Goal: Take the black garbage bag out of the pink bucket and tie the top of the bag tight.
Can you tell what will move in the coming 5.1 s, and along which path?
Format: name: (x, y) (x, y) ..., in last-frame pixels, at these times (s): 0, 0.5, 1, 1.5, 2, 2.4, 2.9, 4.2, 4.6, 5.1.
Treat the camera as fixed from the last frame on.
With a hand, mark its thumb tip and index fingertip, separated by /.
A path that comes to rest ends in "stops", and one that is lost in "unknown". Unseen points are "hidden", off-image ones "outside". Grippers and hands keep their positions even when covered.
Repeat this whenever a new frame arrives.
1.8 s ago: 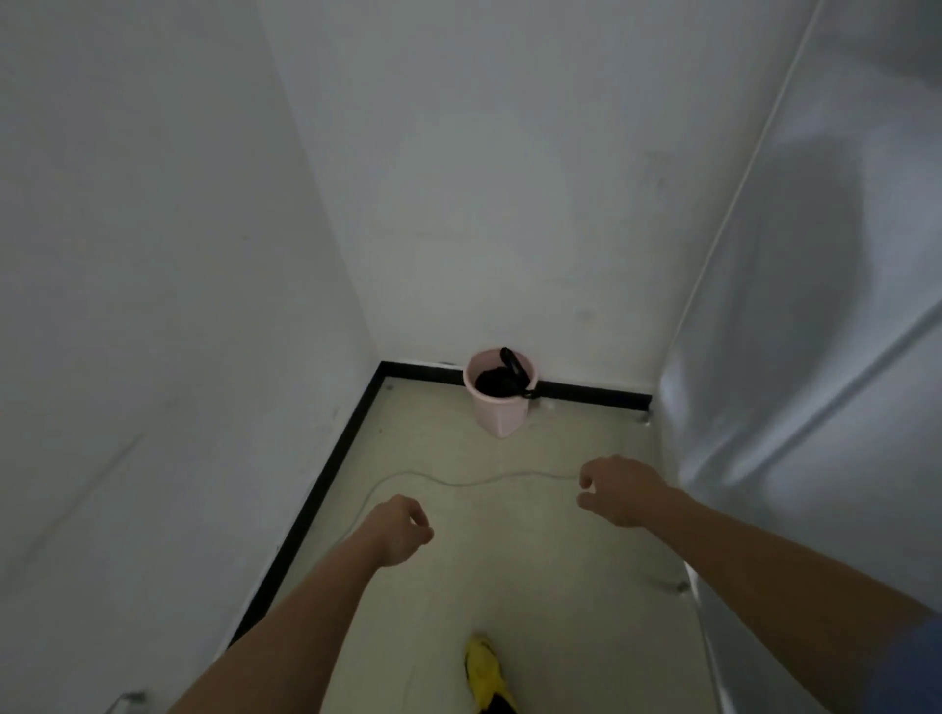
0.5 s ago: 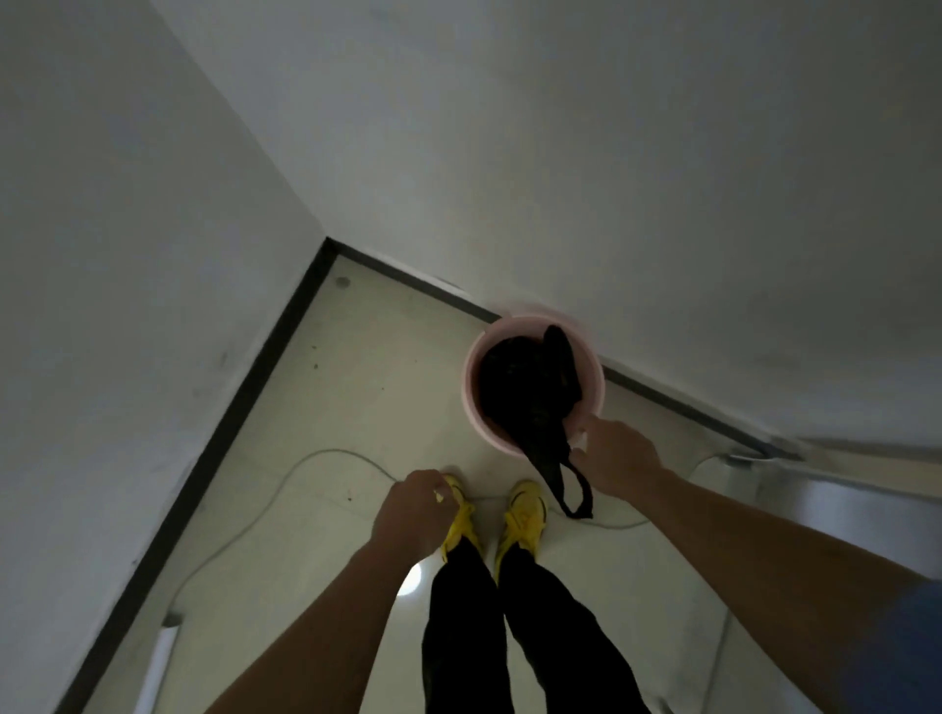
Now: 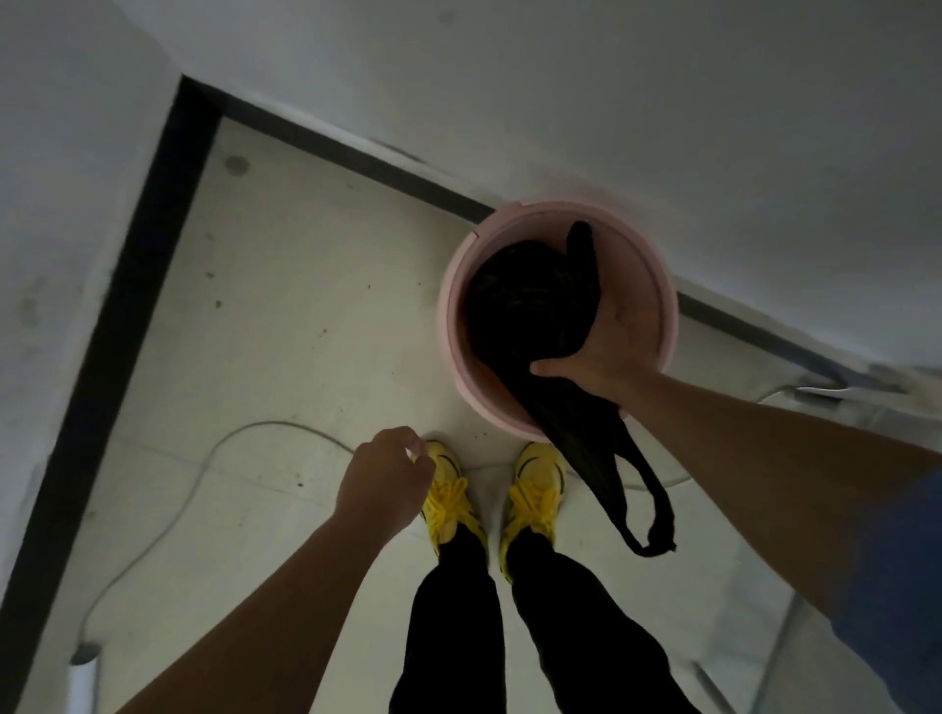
black garbage bag: (533, 321) (552, 315) (597, 461) outside outside (382, 658) (405, 613) (428, 576) (420, 604) (425, 606)
left hand: (421, 457)/(431, 458) (407, 461)/(418, 457) outside outside outside (268, 712)/(274, 709) (363, 629)/(372, 563) (370, 562)/(376, 548) (406, 596)/(420, 574) (385, 570)/(378, 594)
right hand: (523, 373)/(594, 270) (626, 325)/(624, 325) (742, 515)/(727, 484) outside outside/(446, 709) (436, 644)/(473, 599) (420, 632)/(466, 560) (500, 581)/(497, 569) (446, 594)/(457, 565) (498, 585)/(477, 587)

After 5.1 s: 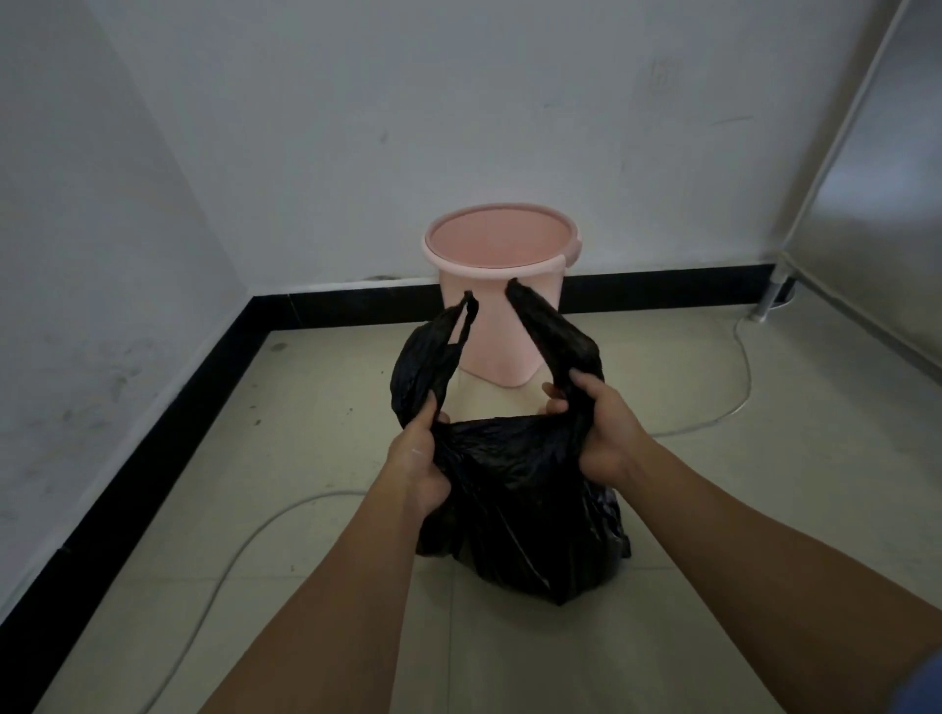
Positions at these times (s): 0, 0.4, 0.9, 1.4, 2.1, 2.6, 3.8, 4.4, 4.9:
black garbage bag: (523, 501) (527, 533) (520, 536) (521, 529) (519, 533) (516, 526) (526, 498) (526, 509) (511, 500)
left hand: (441, 387)/(445, 427) (519, 430)/(515, 440) (513, 469)/(500, 471) (479, 434)/(489, 446) (478, 442)/(470, 458) (485, 457)/(481, 456) (448, 454)/(419, 494) (475, 464)/(463, 480) (456, 456)/(445, 468)
right hand: (565, 374)/(548, 389) (557, 433)/(549, 448) (524, 386)/(513, 414) (515, 408)/(514, 432) (524, 413)/(512, 422) (542, 411)/(525, 403) (656, 407)/(650, 407) (571, 421)/(584, 446) (533, 394)/(541, 419)

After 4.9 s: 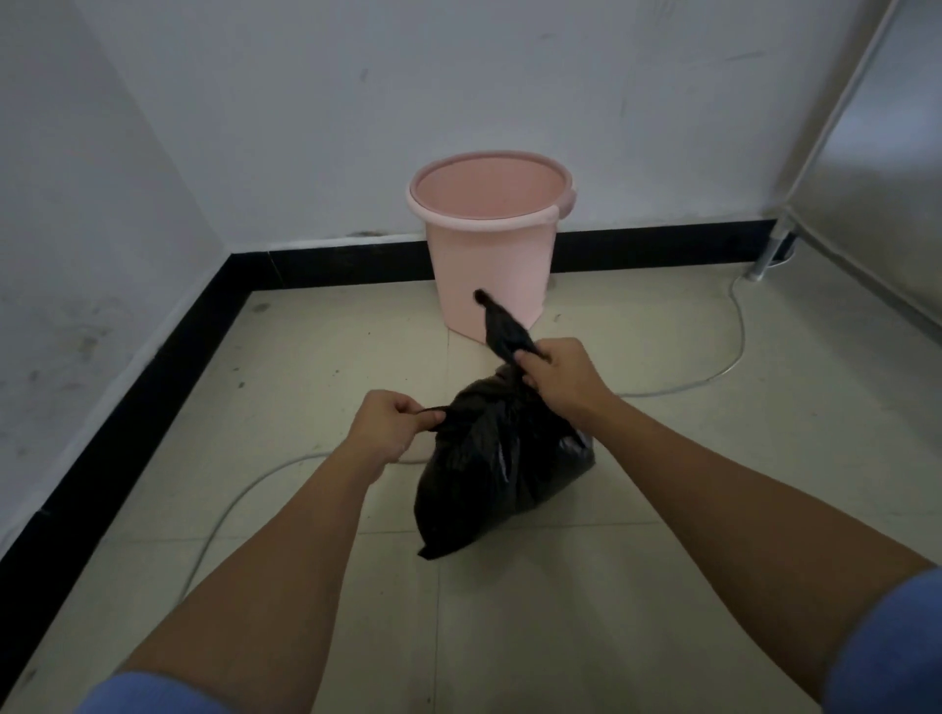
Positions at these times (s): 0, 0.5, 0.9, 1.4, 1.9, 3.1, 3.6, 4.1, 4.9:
black garbage bag: (497, 459) (521, 517) (517, 527) (514, 552) (493, 503) (503, 511) (523, 502) (539, 522) (531, 500)
left hand: (441, 415)/(430, 428) (450, 344)/(450, 333) (440, 335)/(439, 324) (418, 405)/(422, 406) (495, 445)/(490, 442) (479, 457)/(477, 453) (513, 398)/(516, 402) (523, 441)/(535, 422) (505, 403)/(510, 397)
right hand: (521, 352)/(528, 377) (463, 456)/(500, 445) (449, 463)/(495, 457) (476, 453)/(488, 462) (517, 395)/(514, 414) (519, 422)/(522, 420) (591, 387)/(591, 399) (609, 403)/(608, 408) (605, 360)/(610, 365)

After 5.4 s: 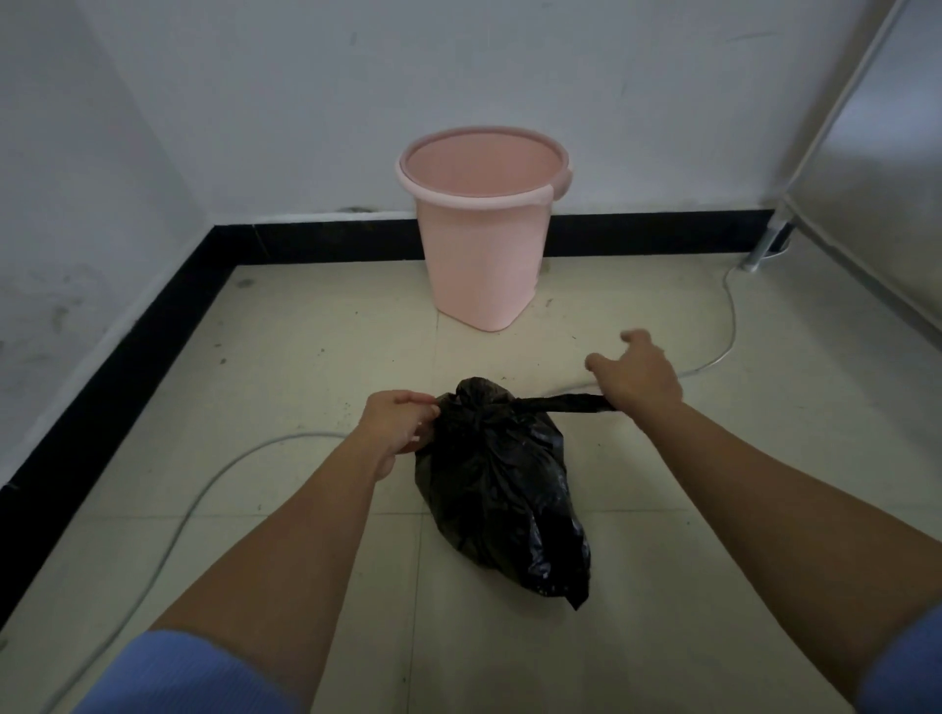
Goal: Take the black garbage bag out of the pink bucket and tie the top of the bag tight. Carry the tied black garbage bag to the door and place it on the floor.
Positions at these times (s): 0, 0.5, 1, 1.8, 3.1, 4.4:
black garbage bag: (500, 486) (498, 502) (527, 534) hidden hidden hidden
left hand: (436, 413)/(440, 406) (381, 437)/(392, 438) (344, 587)/(356, 584) unknown
right hand: (591, 358)/(620, 346) (460, 461)/(509, 441) (533, 555)/(577, 541) unknown

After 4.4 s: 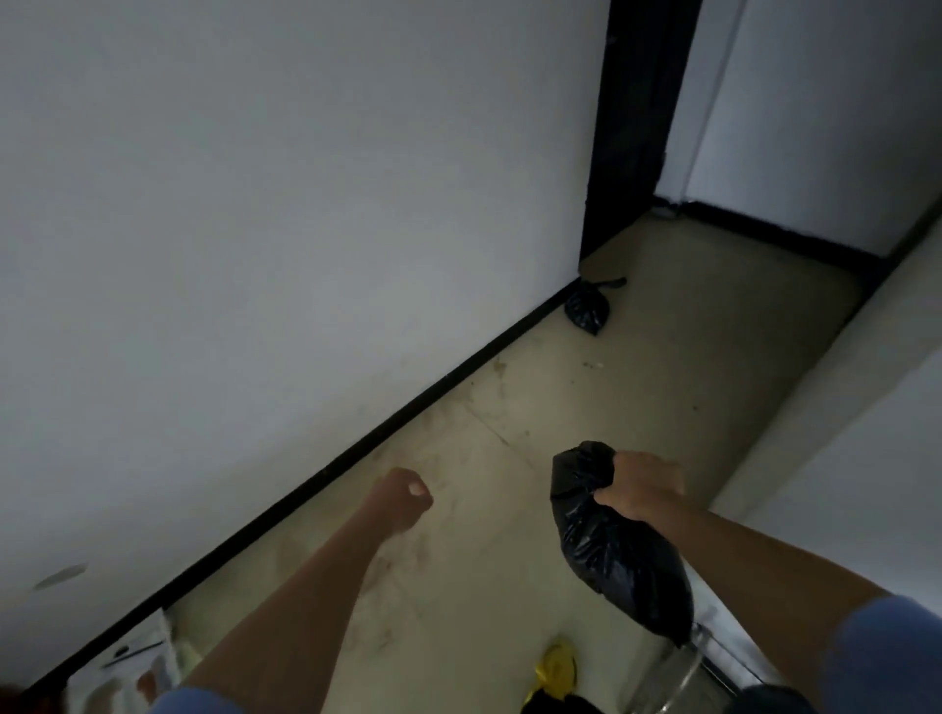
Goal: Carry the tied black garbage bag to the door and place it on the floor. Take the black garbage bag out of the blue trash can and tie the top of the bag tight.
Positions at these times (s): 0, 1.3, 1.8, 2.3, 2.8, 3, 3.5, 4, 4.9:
black garbage bag: (615, 542) (596, 229) (578, 262) (556, 303) (558, 304) (558, 304) (558, 304) hidden hidden
left hand: (425, 498)/(422, 500) (544, 222)/(543, 228) (545, 262)/(548, 261) (537, 313)/(540, 310) (557, 273)/(559, 273) (559, 250)/(562, 251) (505, 270)/(505, 277) (384, 415)/(387, 422) outside
right hand: (590, 490)/(614, 474) (594, 224)/(606, 227) (577, 263)/(587, 264) (555, 309)/(565, 309) (585, 281)/(591, 273) (587, 257)/(590, 262) (535, 237)/(536, 243) (389, 327)/(383, 332) outside

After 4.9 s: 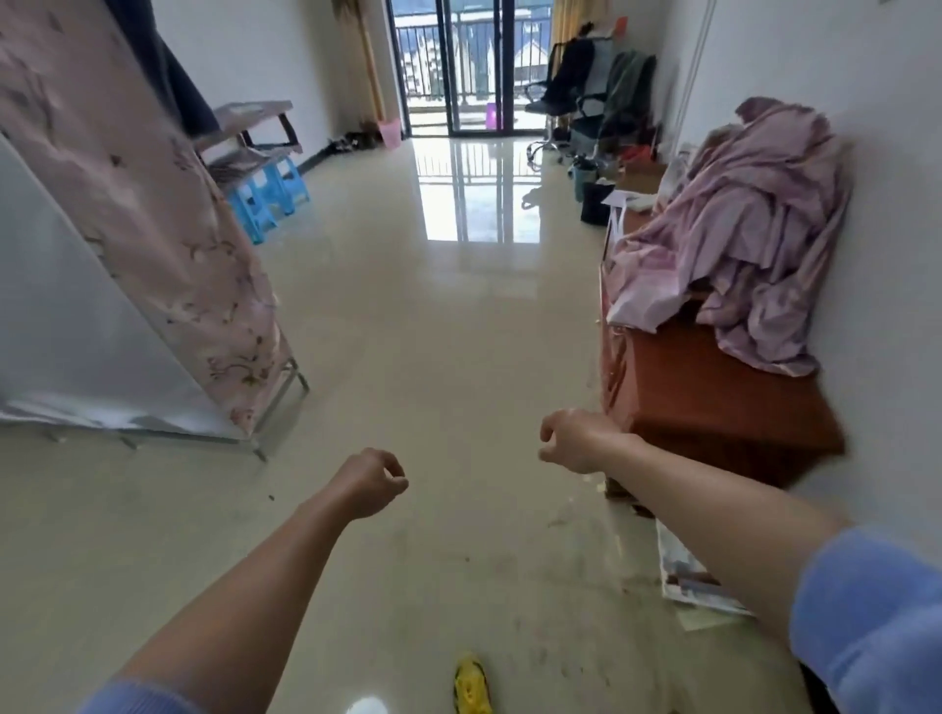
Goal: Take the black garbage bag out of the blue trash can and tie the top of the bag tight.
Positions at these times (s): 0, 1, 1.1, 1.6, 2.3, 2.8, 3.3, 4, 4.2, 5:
left hand: (404, 483)/(402, 488) (450, 199)/(450, 203) (445, 194)/(444, 199) (459, 143)/(458, 145) (463, 109)/(463, 109) (480, 87)/(479, 88) (503, 83)/(503, 82) (545, 78)/(544, 78) (560, 83)/(559, 84) (585, 125)/(584, 125)
right hand: (537, 451)/(544, 438) (524, 190)/(530, 192) (513, 183)/(518, 185) (509, 143)/(515, 146) (503, 107)/(507, 109) (514, 93)/(518, 96) (535, 93)/(538, 96) (565, 88)/(569, 91) (577, 94)/(579, 97) (591, 136)/(590, 139)

